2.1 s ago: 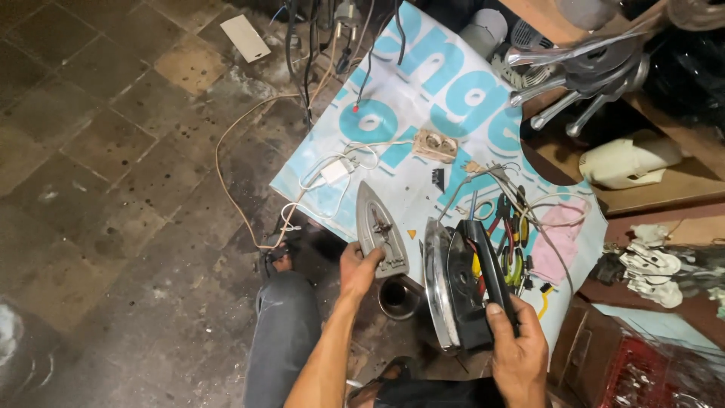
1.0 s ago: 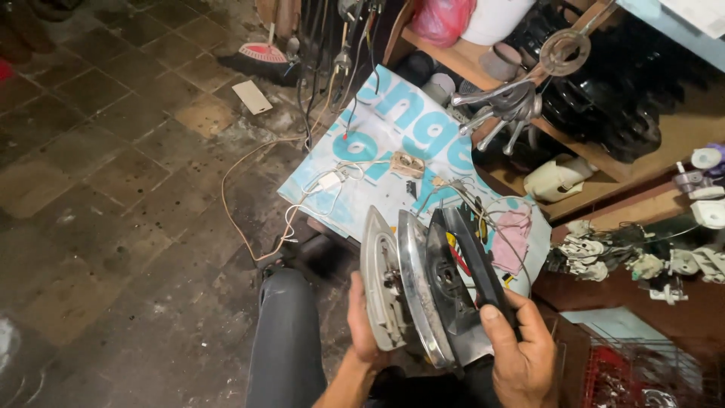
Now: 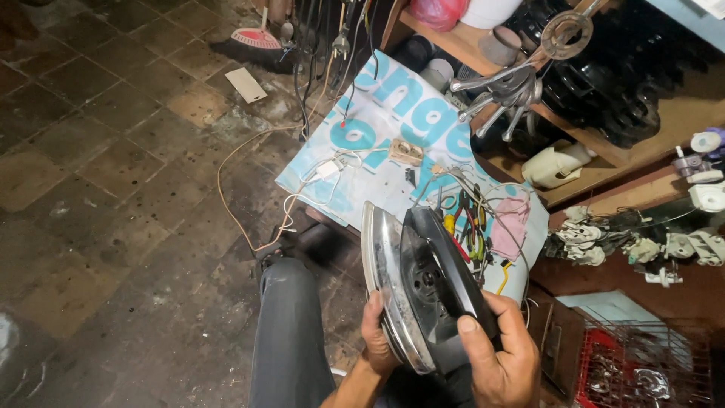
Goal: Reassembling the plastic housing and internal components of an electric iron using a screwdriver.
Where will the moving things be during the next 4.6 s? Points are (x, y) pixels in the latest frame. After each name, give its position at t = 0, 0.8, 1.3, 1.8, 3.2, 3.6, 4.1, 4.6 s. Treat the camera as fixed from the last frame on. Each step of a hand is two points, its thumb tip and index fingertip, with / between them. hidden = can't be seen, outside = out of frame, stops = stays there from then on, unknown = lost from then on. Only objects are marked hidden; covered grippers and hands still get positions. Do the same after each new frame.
black iron housing with chrome rim: (428, 290) (417, 304) (411, 337) (434, 340) (427, 346) (424, 323) (405, 304) (432, 308)
right hand: (469, 327)/(471, 297) (441, 356)/(454, 326) (451, 392)/(455, 373) (459, 390)/(473, 371) (446, 373)/(461, 355) (458, 350)/(455, 332) (443, 354)/(463, 314) (418, 374)/(463, 320)

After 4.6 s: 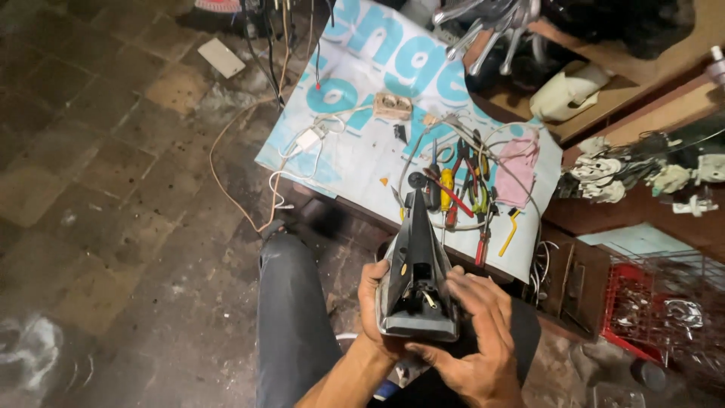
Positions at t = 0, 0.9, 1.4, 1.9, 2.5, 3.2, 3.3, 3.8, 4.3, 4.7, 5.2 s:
black iron housing with chrome rim: (417, 275) (394, 284) (390, 293) (368, 270) (376, 268) (377, 271) (378, 271) (333, 254) (312, 245) (308, 234) (350, 220)
left hand: (386, 265)/(420, 254) (384, 304)/(393, 269) (380, 321)/(386, 280) (347, 278)/(359, 272) (356, 276)/(367, 269) (359, 278)/(367, 271) (361, 278)/(368, 270) (318, 262)/(324, 256) (298, 258)/(303, 251) (298, 246)/(306, 238) (334, 228)/(341, 223)
right hand: (404, 347)/(447, 286) (434, 343)/(438, 287) (428, 334)/(431, 290) (397, 327)/(403, 286) (395, 326)/(435, 292) (397, 317)/(414, 273) (399, 316)/(413, 272) (402, 271)/(403, 252) (380, 154)/(384, 156) (375, 155)/(376, 156) (404, 239)/(406, 230)

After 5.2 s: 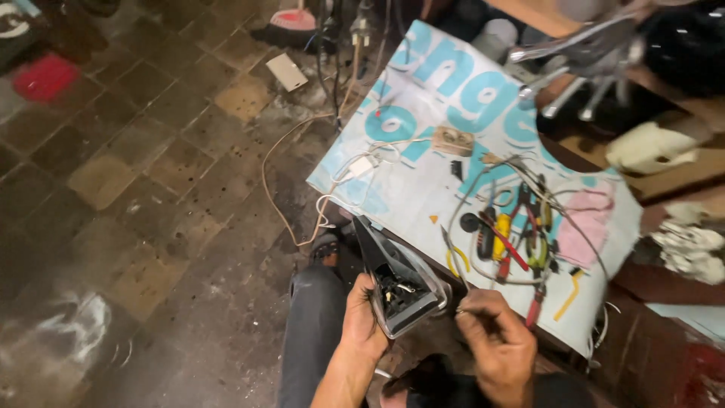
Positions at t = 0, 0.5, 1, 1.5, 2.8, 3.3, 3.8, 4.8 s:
black iron housing with chrome rim: (397, 278) (433, 311) (438, 336) (440, 338) hidden hidden (361, 309) (404, 299)
yellow-handled needle-nose pliers: (454, 255) (454, 255) (454, 255) (454, 255) (454, 255) (454, 255) (454, 255) (529, 383)
left hand: (378, 283)/(387, 279) (416, 325)/(437, 315) (423, 343)/(439, 331) (424, 346)/(436, 338) unknown
right hand: (458, 320)/(461, 310) outside outside outside (481, 280)/(476, 272) (444, 210)/(440, 210) (476, 262)/(472, 252) (539, 357)/(518, 353)

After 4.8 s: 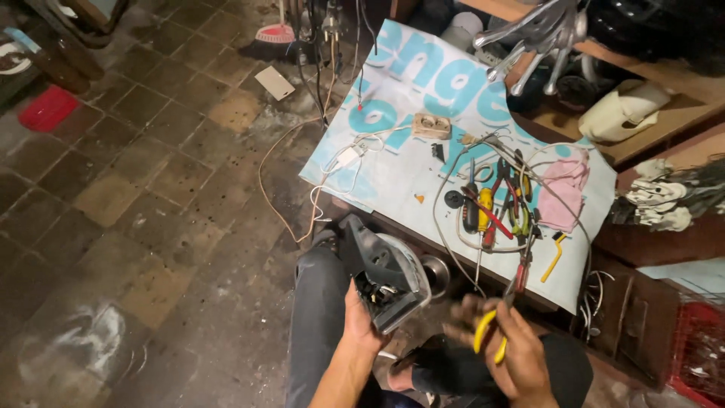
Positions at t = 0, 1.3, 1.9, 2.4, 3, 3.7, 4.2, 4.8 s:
black iron housing with chrome rim: (383, 274) (426, 299) (424, 299) (423, 299) (425, 298) (430, 301) (429, 303) (374, 277)
yellow-handled needle-nose pliers: (494, 326) (487, 324) (489, 329) (484, 325) hidden hidden (476, 325) hidden
left hand: (364, 274)/(383, 274) (412, 301)/(425, 299) (411, 301)/(423, 297) (411, 300)/(424, 296) (410, 298)/(419, 301) (418, 301)/(430, 301) (416, 300)/(431, 299) (356, 273)/(371, 270)
right hand: (503, 307)/(485, 306) (489, 340)/(478, 288) (495, 348)/(484, 294) (490, 341)/(477, 290) (485, 329)/(482, 312) (490, 319)/(483, 302) (494, 326)/(470, 282) (470, 261)/(480, 256)

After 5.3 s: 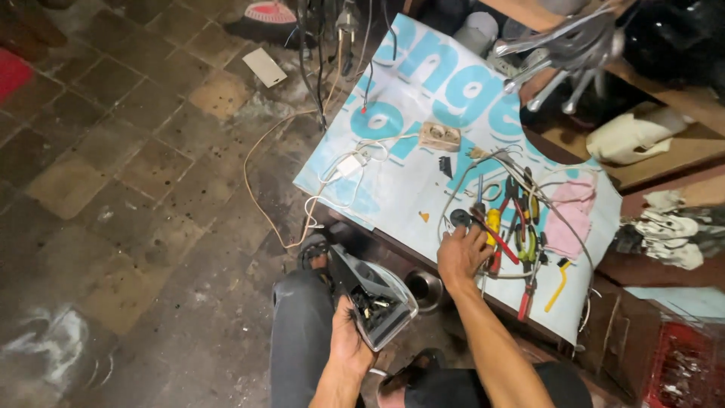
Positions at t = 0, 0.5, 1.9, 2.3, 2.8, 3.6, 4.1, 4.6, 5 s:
black iron housing with chrome rim: (372, 297) (357, 283) (414, 331) (412, 335) (407, 333) (394, 331) (393, 329) (399, 340) (400, 343)
left hand: (358, 300)/(370, 295) (364, 298)/(362, 287) (396, 335)/(411, 323) (399, 343)/(410, 333) (398, 340)/(405, 338) (394, 342)/(406, 339) (390, 340)/(394, 342) (400, 346)/(409, 342) (397, 349)/(405, 348)
right hand: (446, 235)/(456, 233) (420, 219)/(423, 221) outside/(459, 399) outside (451, 407)/(444, 385) (438, 392)/(441, 373) (439, 390)/(446, 365) (448, 388)/(463, 353) (449, 393)/(470, 359)

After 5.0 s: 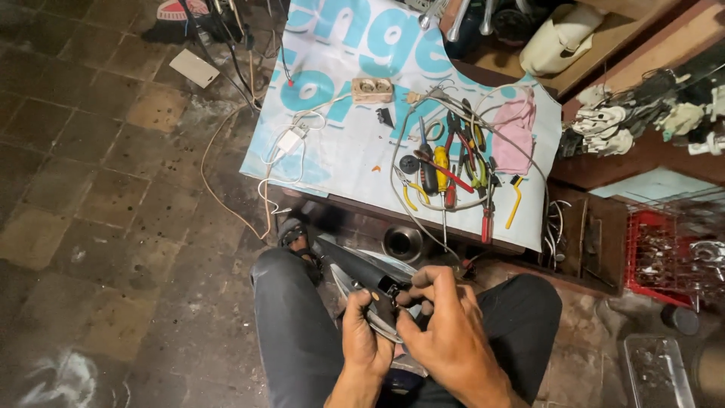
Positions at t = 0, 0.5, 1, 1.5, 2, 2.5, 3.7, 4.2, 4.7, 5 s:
black iron housing with chrome rim: (367, 289) (363, 284) (364, 285) (372, 291) (375, 295) (373, 294) (345, 286) (344, 287) (335, 290) (336, 292)
red-handled socket screwdriver: (487, 219) (487, 219) (487, 219) (487, 219) (487, 219) (487, 219) (483, 227) (446, 265) (381, 333) (382, 334)
left hand: (366, 295)/(373, 292) (363, 301)/(370, 289) (362, 300)/(371, 287) (373, 300)/(380, 297) (375, 298)/(384, 292) (371, 298)/(381, 293) (338, 290)/(342, 280) (334, 289)/(340, 280) (331, 298)/(339, 289) (332, 298)/(340, 289)
right hand: (405, 317)/(417, 282) (399, 318)/(409, 282) (398, 320)/(411, 283) (412, 315)/(420, 281) (416, 310)/(420, 271) (413, 309)/(417, 268) (482, 228)/(490, 216) (437, 324)/(425, 299) (405, 362)/(390, 336) (402, 359)/(389, 339)

